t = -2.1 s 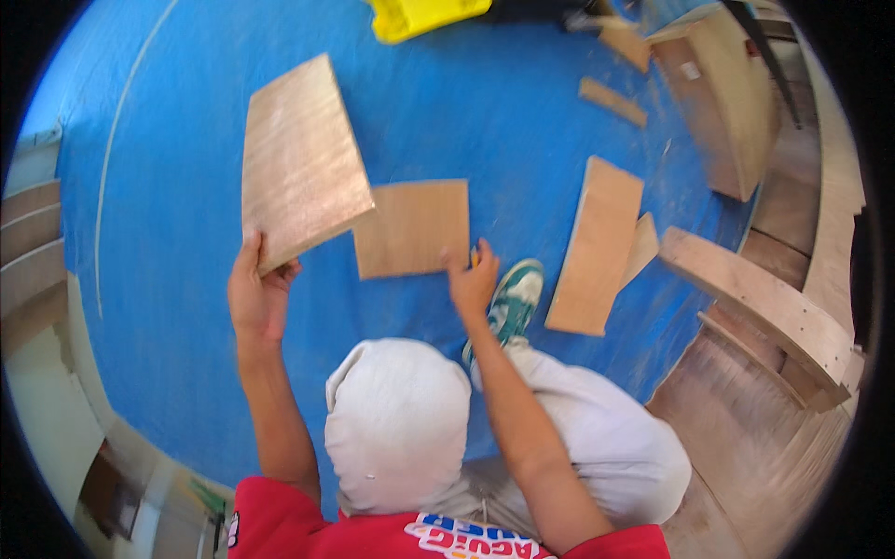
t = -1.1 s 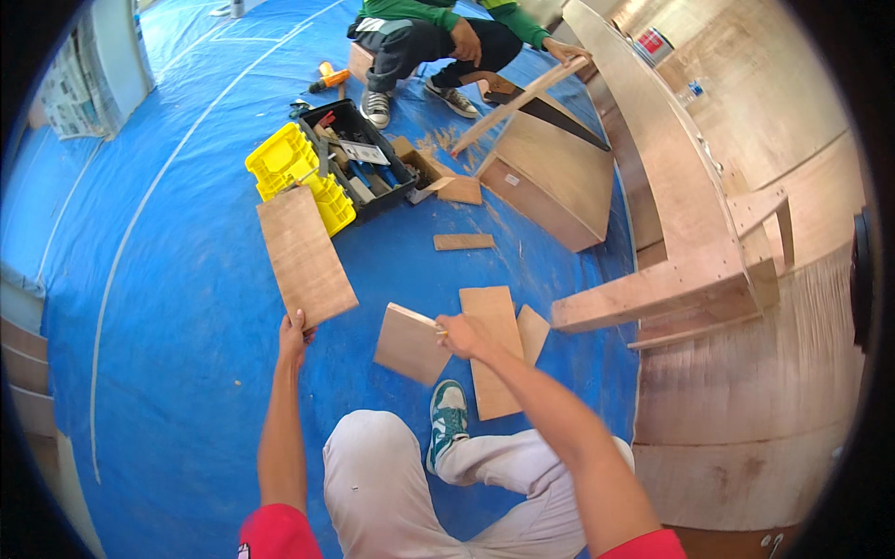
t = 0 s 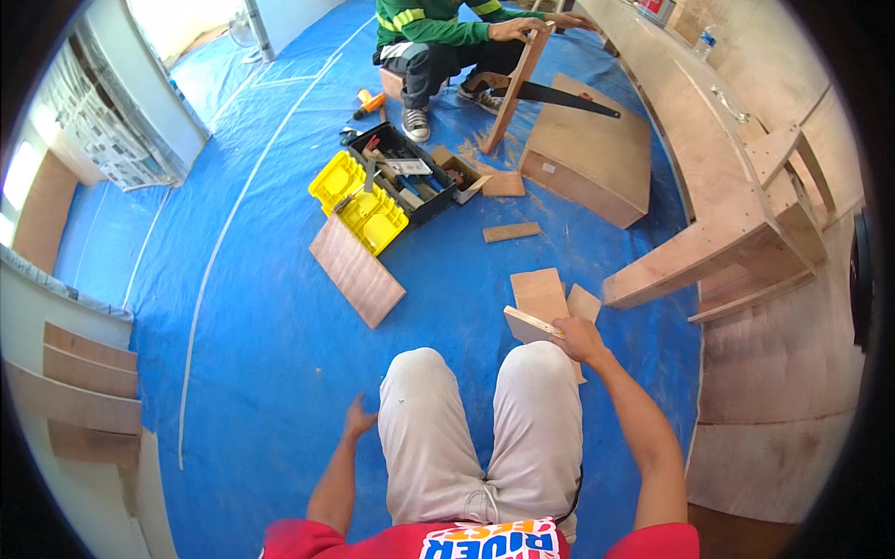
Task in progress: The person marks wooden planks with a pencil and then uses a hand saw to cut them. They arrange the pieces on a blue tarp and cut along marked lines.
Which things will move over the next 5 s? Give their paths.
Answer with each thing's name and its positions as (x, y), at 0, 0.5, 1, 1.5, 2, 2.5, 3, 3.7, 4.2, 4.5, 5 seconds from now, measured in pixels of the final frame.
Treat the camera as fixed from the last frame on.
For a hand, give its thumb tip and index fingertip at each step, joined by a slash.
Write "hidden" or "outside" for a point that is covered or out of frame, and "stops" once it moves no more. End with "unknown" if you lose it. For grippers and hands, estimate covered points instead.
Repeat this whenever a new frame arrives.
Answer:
small square plywood piece: (531, 328) (515, 320) (522, 326) (473, 305) (464, 311) (438, 331) (437, 331) (440, 331) (448, 329) stops
long light plywood plank: (543, 303) (543, 303) (543, 303) (543, 303) (546, 324) (529, 311) (488, 291) (476, 284) stops
short yellow pencil: hidden hidden hidden (502, 283) (574, 319) (563, 304) (501, 258) (473, 253) (468, 261) (467, 260) (540, 289)
left hand: (381, 411)/(363, 396) (388, 411)/(375, 410) (345, 375)/(335, 357) (414, 341)/(405, 319) (485, 353)/(444, 313) (412, 364)/(421, 312) (410, 362)/(429, 329) (410, 361)/(430, 339) (436, 344)/(421, 311) (435, 327)/(414, 308) (419, 303)/(410, 307)
right hand: (552, 339)/(554, 329) (531, 325)/(532, 317) (532, 344)/(537, 337) (494, 282)/(496, 286) (564, 310)/(572, 312) (547, 304)/(553, 302) (489, 260)/(489, 256) (465, 256)/(465, 254) (459, 266)/(458, 255) (458, 265)/(457, 254) (516, 288)/(537, 277)

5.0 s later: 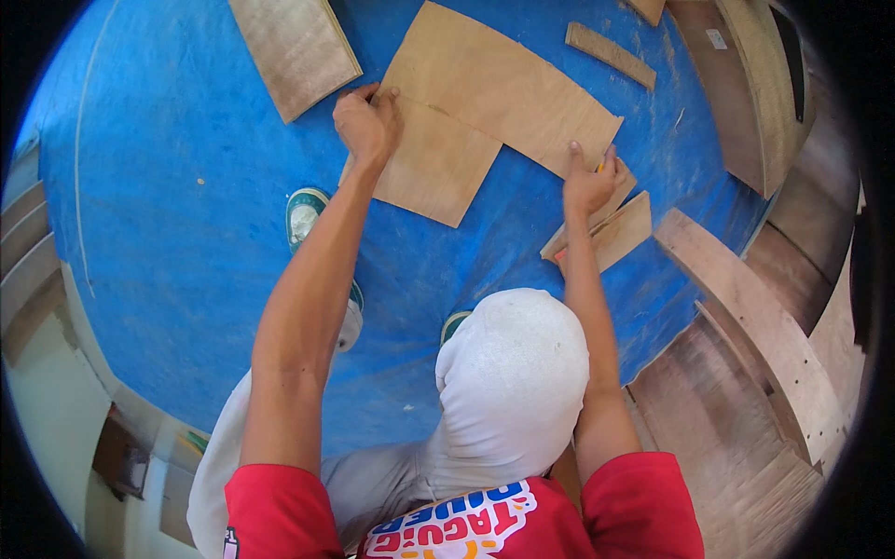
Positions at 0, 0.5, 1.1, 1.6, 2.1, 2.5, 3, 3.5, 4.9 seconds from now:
darker rectangular plywood board: (294, 49) (294, 49) (294, 49) (294, 49) (288, 23) (327, 64) (455, 97) (450, 102) (440, 98)
small square plywood piece: (424, 161) (430, 161) (431, 161) (466, 178) stops
short yellow pencil: (601, 165) (521, 179) (511, 168) (509, 166) (505, 165) (504, 164) (500, 164) (500, 163) (496, 171)
left hand: (393, 89)/(374, 89) (389, 89)/(372, 90) (389, 89)/(371, 92) (258, 124)/(270, 131) (280, 37)/(259, 77) (290, 119)/(267, 126) (393, 121)/(352, 115) (391, 129)/(346, 110) (376, 76)/(360, 75)
right hand: (568, 139)/(607, 143) (492, 167)/(515, 159) (482, 155)/(493, 161) (481, 155)/(493, 159) (477, 156)/(489, 159) stops

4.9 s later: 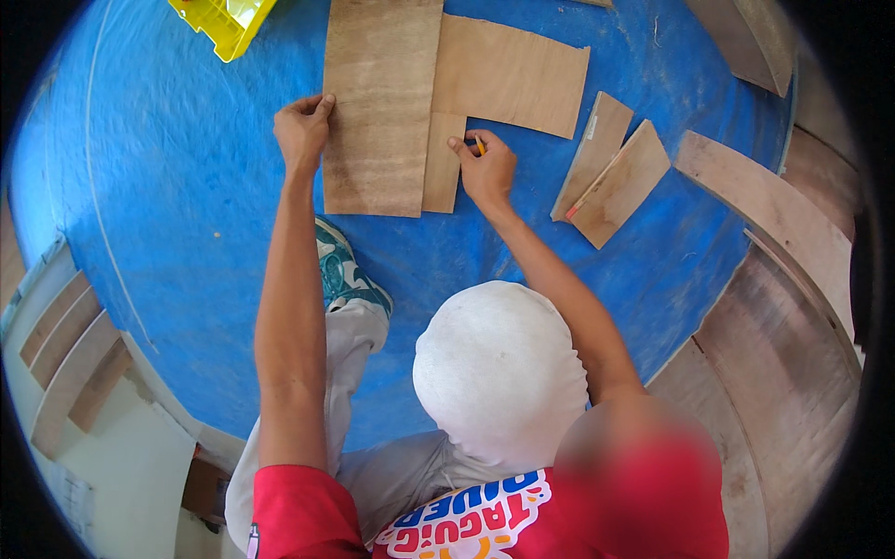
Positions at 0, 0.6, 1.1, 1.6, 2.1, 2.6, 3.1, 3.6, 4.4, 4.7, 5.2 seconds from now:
long light plywood plank: (487, 70) (487, 70) (488, 69) (489, 69) (497, 85) stops
short yellow pencil: (480, 145) (509, 140) (577, 121) (578, 120) (522, 154) (458, 196) (457, 196) (456, 195) (458, 26) (458, 23) (450, 73)
left hand: (331, 96)/(320, 99) (331, 96)/(322, 101) (330, 96)/(320, 101) (328, 96)/(322, 101) (328, 97)/(318, 99) (425, 164)/(338, 101) (426, 166)/(358, 98) (424, 163)/(360, 100) (407, 94)/(341, 47) stops
right hand: (451, 140)/(467, 137) (484, 126)/(504, 126) (536, 112)/(578, 109) (536, 112)/(575, 110) (530, 131)/(555, 125) (430, 218)/(466, 153) (433, 216)/(466, 152) (431, 216)/(465, 151) (459, 23)/(457, 21) (458, 20)/(455, 20) (449, 77)/(448, 69)

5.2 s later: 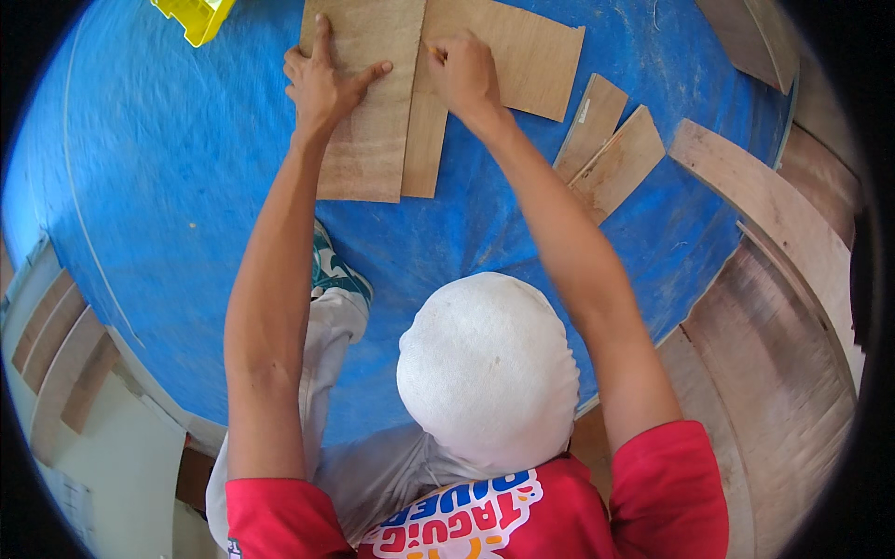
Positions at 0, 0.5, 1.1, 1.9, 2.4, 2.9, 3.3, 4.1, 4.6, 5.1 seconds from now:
short yellow pencil: (434, 50) (440, 98) (435, 70) (429, 36) (440, 107) (490, 102) (477, 119) (471, 119) stops
left hand: (387, 68)/(319, 21) (386, 68)/(319, 20) (388, 67)/(323, 18) (385, 62)/(313, 12) (379, 63)/(316, 18) (368, 64)/(289, 18) (371, 66)/(289, 50) (343, 73)/(299, 83) (347, 73)/(308, 85) (353, 74)/(312, 83)
right hand: (432, 54)/(431, 47) (434, 99)/(435, 94) outside (417, 40)/(423, 33) (433, 107)/(435, 100) (480, 99)/(475, 101) (445, 120)/(460, 122) (434, 133)/(458, 129) stops

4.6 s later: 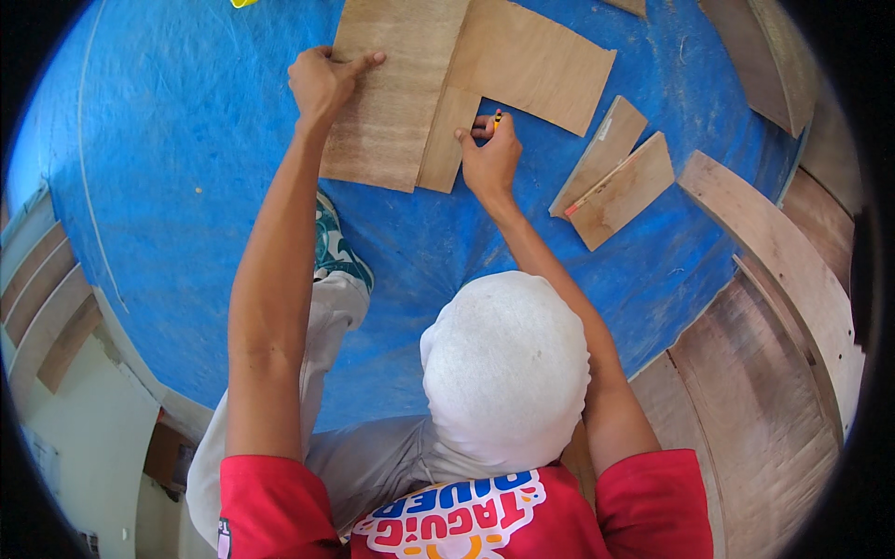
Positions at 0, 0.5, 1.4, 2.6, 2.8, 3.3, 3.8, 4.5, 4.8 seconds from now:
darker rectangular plywood board: (390, 75) (393, 75) (335, 74) (212, 145) stops
long light plywood plank: (512, 55) (512, 55) (512, 55) (471, 28) (469, 17) (467, 44) (446, 35) stops
short yellow pencil: (496, 122) (494, 122) (499, 116) (547, 62) (557, 66) (541, 68) (523, 80) (517, 78) (516, 80)
left hand: (383, 58)/(340, 65) (389, 60)/(345, 63) (289, 75)/(293, 76) (420, 74)/(420, 19) (445, 52)/(459, 25) (449, 81)/(459, 55) (451, 76)/(459, 51) (452, 73)/(457, 48) unknown
right hand: (459, 130)/(483, 130) (459, 131)/(482, 129) (457, 125)/(485, 126) (538, 96)/(540, 56) (546, 87)/(552, 61) (544, 53)/(517, 68) (496, 81)/(515, 76) (488, 73)/(506, 73) (488, 75)/(506, 76)

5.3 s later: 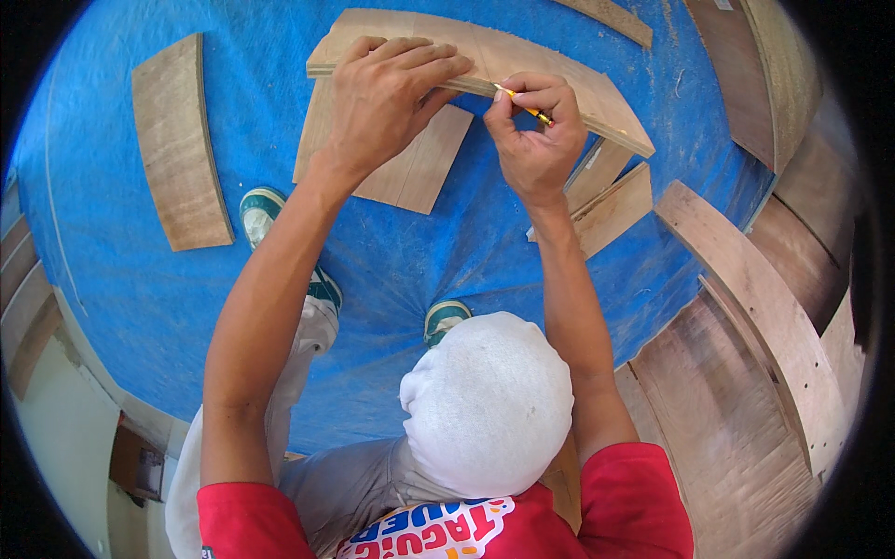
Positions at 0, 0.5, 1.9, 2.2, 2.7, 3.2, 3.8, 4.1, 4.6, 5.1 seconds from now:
long light plywood plank: (484, 60) (483, 59) (488, 59) (487, 55) (485, 54) (488, 60) (462, 90) (463, 88) (452, 121) (471, 144)
short yellow pencil: (523, 103) (524, 102) (531, 100) (530, 93) (528, 96) (532, 110) (553, 112) (564, 114) (583, 116) (536, 143)
left hand: (452, 88)/(466, 60) (453, 86)/(469, 58) (455, 81)/(468, 52) (458, 75)/(465, 48) (458, 76)/(468, 49) (453, 85)/(462, 57) (413, 140)/(427, 118) (422, 115)/(427, 58) (432, 114)/(422, 67) (480, 150)/(426, 119)
right hand: (494, 93)/(514, 98) (492, 90)/(515, 94) (494, 90)/(515, 93) (498, 81)/(516, 82) (497, 84)/(516, 88) (497, 100)/(516, 104) (536, 61)/(524, 51) (480, 58)/(491, 37) (587, 81)/(560, 53) (561, 89)/(531, 92)

